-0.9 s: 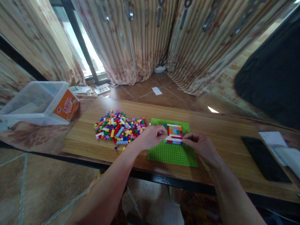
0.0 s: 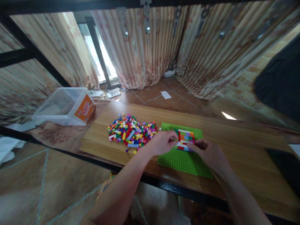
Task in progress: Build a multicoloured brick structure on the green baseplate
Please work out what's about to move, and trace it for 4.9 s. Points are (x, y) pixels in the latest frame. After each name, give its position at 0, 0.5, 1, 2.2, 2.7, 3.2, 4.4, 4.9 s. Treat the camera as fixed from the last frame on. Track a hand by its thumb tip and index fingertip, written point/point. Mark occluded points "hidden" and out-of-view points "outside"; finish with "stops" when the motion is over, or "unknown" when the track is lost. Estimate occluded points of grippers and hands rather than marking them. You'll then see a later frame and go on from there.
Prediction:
magenta brick: hidden hidden hidden (154, 131) (180, 140) (184, 148) hidden (183, 147)
left hand: (176, 143)/(177, 143) (151, 130)/(155, 130) (145, 137)/(153, 139) (153, 133)/(154, 133) (180, 141)/(179, 143) (178, 137)/(176, 142) (181, 144)/(174, 138) (174, 134)/(173, 137)
right hand: (187, 144)/(191, 146) (189, 143)/(191, 145) (191, 143)/(192, 145) (192, 142)/(191, 145) (190, 145)/(187, 142) (187, 148)/(184, 148) (185, 146)/(187, 149) (202, 138)/(199, 140)

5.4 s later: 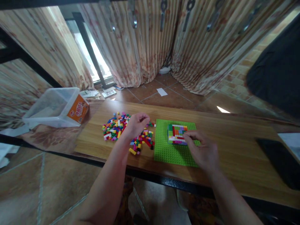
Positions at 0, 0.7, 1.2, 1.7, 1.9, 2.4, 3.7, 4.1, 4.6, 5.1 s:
long white brick: hidden hidden hidden hidden hidden (145, 124) (163, 134) (164, 136) stops
left hand: (150, 120)/(150, 123) (131, 115)/(133, 115) (118, 123)/(119, 120) (118, 125)/(119, 121) (118, 124)/(120, 123) (147, 126)/(146, 125) (165, 136)/(166, 135) (166, 137)/(167, 137) stops
right hand: (185, 136)/(184, 138) (158, 142)/(155, 145) (158, 144)/(156, 146) (157, 144)/(156, 146) (157, 144)/(156, 146) (159, 138)/(158, 136) (185, 141)/(182, 140) (184, 141)/(181, 142) stops

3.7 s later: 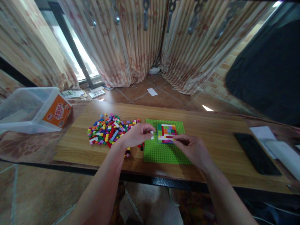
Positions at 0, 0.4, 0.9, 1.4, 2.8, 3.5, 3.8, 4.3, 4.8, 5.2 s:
long white brick: (152, 135) (153, 136) (154, 137) (154, 137) (153, 137) (157, 137) (159, 140) (159, 134) (168, 135) (151, 144)
left hand: (154, 136)/(155, 136) (155, 138)/(156, 138) (154, 138)/(157, 138) (154, 137)/(157, 138) (153, 137)/(157, 138) (155, 139)/(156, 139) (156, 141)/(156, 142) (156, 136)/(155, 136) (167, 137)/(166, 139) (131, 124)/(132, 124)
right hand: (174, 140)/(171, 139) (173, 140)/(170, 142) (174, 140)/(171, 142) (174, 142)/(171, 143) (171, 138)/(173, 137) (174, 134)/(173, 131) (174, 135)/(172, 132) (181, 132)/(178, 131) (172, 137)/(170, 136) (156, 146)/(154, 145)

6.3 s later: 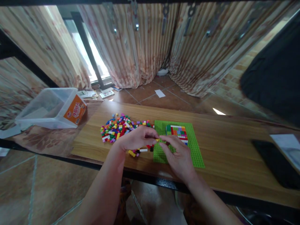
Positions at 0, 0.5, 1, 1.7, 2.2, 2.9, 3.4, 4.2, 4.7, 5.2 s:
small yellow brick: (158, 140) (178, 140) (184, 143) (182, 142) (182, 142) (188, 146) stops
small green brick: hidden hidden hidden hidden hidden hidden hidden hidden (170, 134) (177, 143)
left hand: (158, 144)/(159, 145) (176, 142)/(176, 141) (169, 137)/(171, 137) (168, 137)/(170, 136) (167, 136)/(168, 131) (170, 138)/(170, 131) (157, 132)/(162, 128) (145, 127)/(147, 126) (167, 137)/(170, 137) (176, 144)/(179, 144)
right hand: (162, 143)/(158, 139) (179, 142)/(175, 141) (187, 144)/(183, 145) (184, 143)/(185, 143) (183, 138)/(186, 134) (191, 135)/(187, 134) (189, 138)/(190, 137) (189, 138)/(190, 137) (201, 132)/(196, 133) (196, 134)/(192, 135)

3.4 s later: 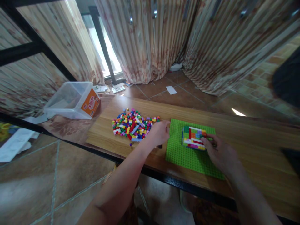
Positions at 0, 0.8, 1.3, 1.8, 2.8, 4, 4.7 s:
small green brick: hidden hidden (180, 132) (187, 142) (184, 141) (188, 142) (188, 142)
left hand: (167, 129)/(172, 126) (154, 122)/(157, 122) (178, 135)/(181, 135) (187, 143)/(190, 143) (183, 143)/(187, 132) (172, 123)/(174, 124) (199, 138)/(195, 137)
right hand: (202, 138)/(203, 137) (203, 138)/(203, 137) (217, 133)/(211, 134) (211, 135)/(206, 135) (189, 136)/(201, 128) (217, 132)/(216, 127) (198, 138)/(194, 137)

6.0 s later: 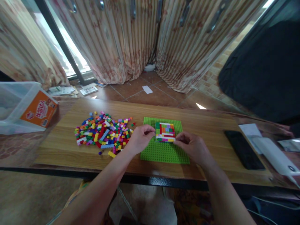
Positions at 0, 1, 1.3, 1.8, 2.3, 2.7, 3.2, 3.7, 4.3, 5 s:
left hand: (155, 134)/(156, 134) (157, 136)/(158, 135) (139, 122)/(141, 121) (122, 125)/(126, 126) (123, 123)/(129, 120) (128, 120)/(129, 122) (153, 133)/(155, 135) (155, 139)/(154, 141) (156, 140)/(157, 135) (155, 139)/(158, 132)
right hand: (173, 141)/(176, 141) (173, 143)/(176, 143) (182, 134)/(184, 138) (180, 132)/(181, 136) (176, 133)/(177, 137) (174, 133)/(174, 138) (178, 129)/(178, 133) (179, 128)/(179, 133) (172, 130)/(172, 133) (159, 135)/(161, 138)

